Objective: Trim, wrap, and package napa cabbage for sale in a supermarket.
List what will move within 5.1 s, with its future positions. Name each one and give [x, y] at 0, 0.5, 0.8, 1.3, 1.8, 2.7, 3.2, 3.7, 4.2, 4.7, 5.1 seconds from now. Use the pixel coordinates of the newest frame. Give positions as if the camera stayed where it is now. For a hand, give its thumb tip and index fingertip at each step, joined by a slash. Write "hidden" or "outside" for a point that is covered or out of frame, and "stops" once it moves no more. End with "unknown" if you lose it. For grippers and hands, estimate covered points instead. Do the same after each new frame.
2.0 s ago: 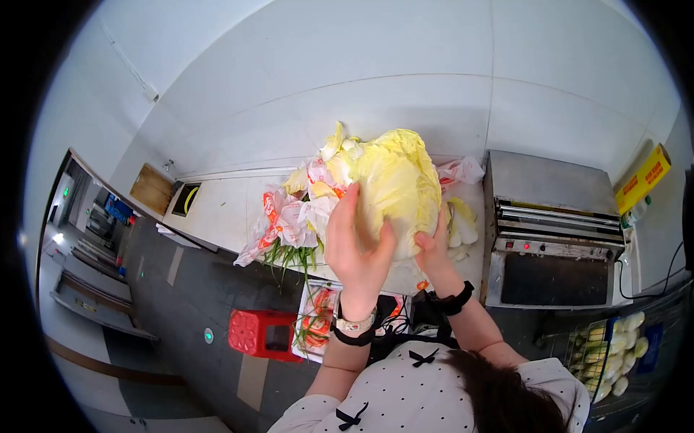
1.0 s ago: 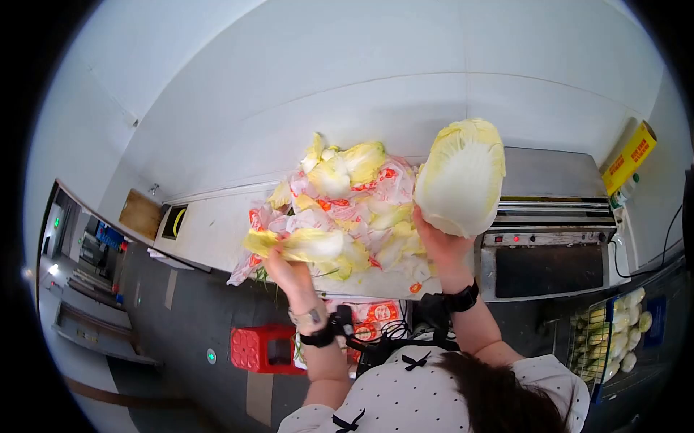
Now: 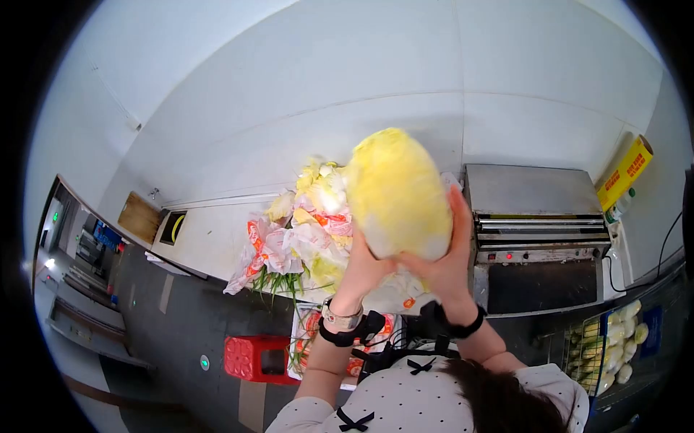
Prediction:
napa cabbage head: [399, 195] [315, 229] [312, 243] [312, 256] [307, 253] [312, 241] [321, 241] [320, 245] [289, 241] [251, 246] [243, 267]
broad yellow cabbage leaf: hidden hidden hidden hidden [321, 247] [330, 236] [334, 236] [359, 238] [359, 337] [368, 280] [310, 196]
left hand: [397, 255]/[369, 203] [289, 248]/[324, 217] [273, 260]/[310, 225] [271, 274]/[301, 234] [273, 281]/[295, 239] [300, 272]/[307, 245] [300, 269]/[314, 242] [289, 265]/[310, 235] [280, 265]/[310, 236] [246, 262]/[271, 235] [241, 281]/[269, 254]
right hand: [396, 253]/[455, 187] [375, 318]/[432, 227] [327, 305]/[342, 232] [341, 265]/[347, 231] [327, 279]/[342, 250] [332, 255]/[342, 223] [334, 259]/[341, 227] [352, 275]/[345, 237] [366, 329]/[349, 324] [373, 311]/[368, 282] [354, 300]/[348, 285]

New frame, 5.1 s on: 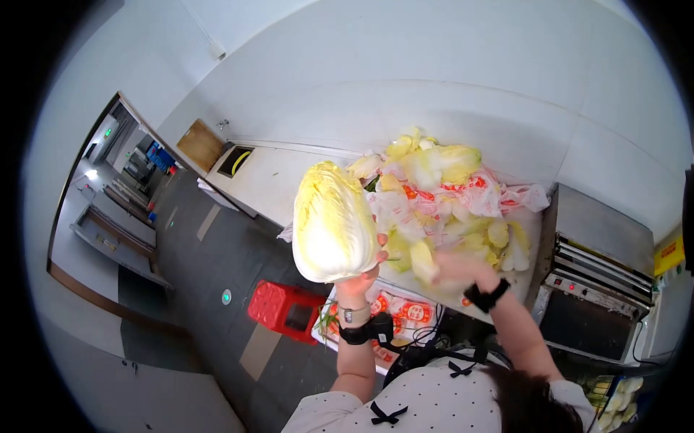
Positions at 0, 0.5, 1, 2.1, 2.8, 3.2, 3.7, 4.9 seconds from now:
napa cabbage head: [334, 222] [343, 235] [395, 217] [387, 229] [386, 233] [383, 227] [365, 236] [384, 248]
left hand: [327, 237]/[369, 215] [330, 242]/[364, 217] [348, 232]/[366, 218] [357, 261]/[388, 215] [356, 277]/[376, 222] [346, 265]/[366, 224] [329, 267]/[348, 227] [355, 268]/[378, 230]
right hand: [431, 286]/[428, 268] [390, 220]/[395, 181] [414, 284]/[416, 214] [410, 308]/[454, 229] [430, 253]/[432, 246] [444, 274]/[445, 267] [434, 178]/[443, 165] [463, 146]/[467, 132]

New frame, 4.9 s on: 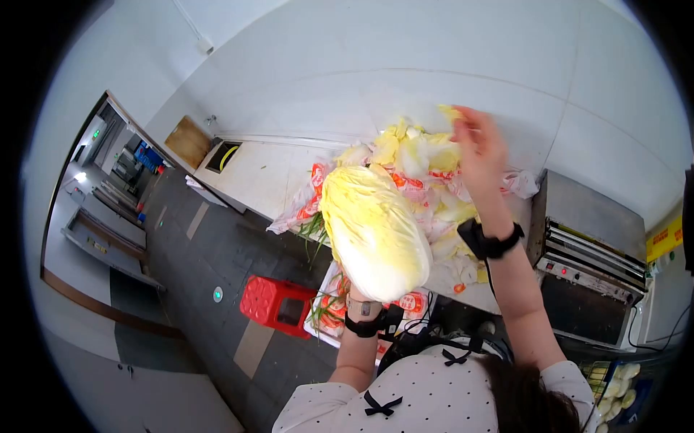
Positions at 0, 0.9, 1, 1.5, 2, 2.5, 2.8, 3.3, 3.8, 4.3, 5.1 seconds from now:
napa cabbage head: [374, 232] [371, 221] [373, 220] [349, 230] [369, 231] [393, 236] [395, 236] [399, 237] [404, 238] [402, 235] [399, 232]
left hand: [345, 252]/[367, 215] [336, 255]/[356, 218] [336, 251]/[357, 213] [318, 246]/[346, 211] [327, 249]/[355, 214] [346, 257]/[375, 232] unknown
right hand: [450, 127]/[454, 113] [389, 218]/[400, 213] [392, 211]/[400, 208] [488, 137]/[497, 127] [410, 208]/[424, 206] [389, 217]/[403, 211] [409, 235]/[410, 220] [416, 257]/[406, 239] [428, 261]/[424, 245] [430, 251]/[431, 238] [457, 217]/[462, 210]

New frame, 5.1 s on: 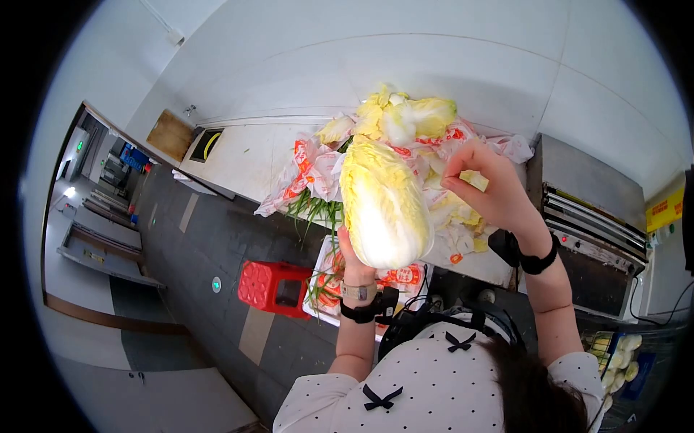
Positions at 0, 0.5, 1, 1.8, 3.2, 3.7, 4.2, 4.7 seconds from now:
napa cabbage head: [385, 204] [365, 212] [376, 195] [380, 193] [336, 212] [357, 203] [393, 194] [438, 173]
left hand: [336, 222]/[366, 191] [329, 219]/[362, 187] [331, 210]/[360, 178] [347, 205]/[376, 184] [335, 220]/[360, 198] [322, 223]/[339, 199] [352, 207]/[375, 187] [370, 224]/[360, 189]
right hand: [448, 184]/[452, 175] [436, 190]/[439, 159] [394, 249]/[408, 165] [402, 227]/[396, 213] [437, 263]/[437, 254] [433, 254]/[432, 227] [395, 258]/[441, 188] [492, 202]/[436, 182]

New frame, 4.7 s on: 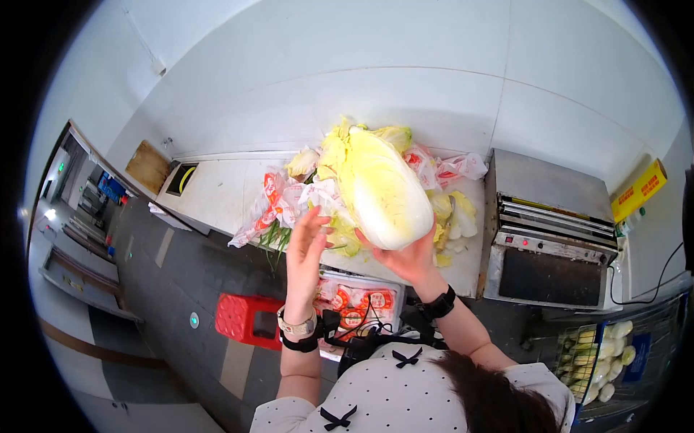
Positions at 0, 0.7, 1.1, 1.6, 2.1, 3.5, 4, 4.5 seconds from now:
napa cabbage head: [385, 189] [376, 198] [342, 211] [333, 233] [323, 241] [295, 261] [297, 253] [290, 251]
left hand: [325, 235]/[316, 207] [351, 230]/[348, 199] [297, 227]/[331, 206] [308, 254]/[329, 223] [290, 261]/[317, 230] [273, 308]/[285, 257] [261, 293]/[272, 247] [270, 286]/[285, 245]
right hand: [435, 209]/[384, 198] [430, 211]/[373, 208] [391, 224]/[368, 230] [341, 221]/[343, 210] [350, 243]/[350, 230] [329, 293]/[334, 290] [363, 265]/[377, 257] [320, 265]/[319, 250]

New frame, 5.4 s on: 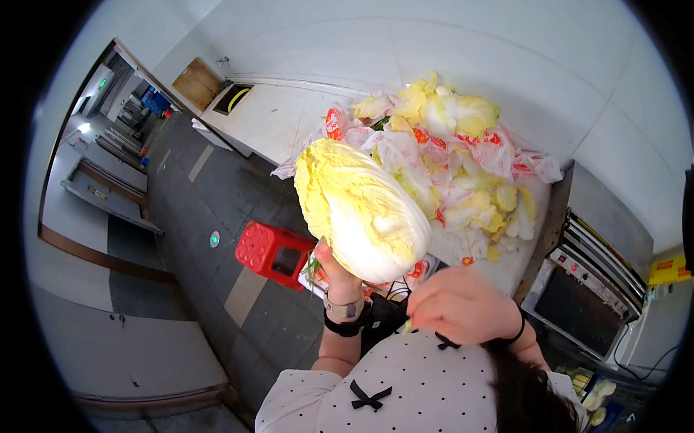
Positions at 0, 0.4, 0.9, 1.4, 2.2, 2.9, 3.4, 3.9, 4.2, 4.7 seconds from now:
napa cabbage head: [361, 210] [360, 211] [357, 209] [361, 204] [371, 211] [374, 201] [412, 189] [450, 186] [434, 203] [396, 214]
left hand: [322, 242]/[339, 202] [324, 246]/[344, 204] [314, 231]/[332, 196] [325, 218]/[342, 194] [331, 229]/[352, 202] [334, 201]/[361, 183] [344, 205]/[384, 187] [368, 205]/[371, 171] [381, 223]/[384, 173] [360, 200]/[384, 190]
right hand: [416, 322]/[416, 312] [407, 248]/[404, 240] [470, 317]/[474, 310] [439, 187]/[441, 160] [453, 178]/[462, 171] [416, 244]/[435, 192] [460, 207]/[446, 188] [515, 210]/[464, 185] [493, 229]/[455, 195] [483, 213]/[487, 211]

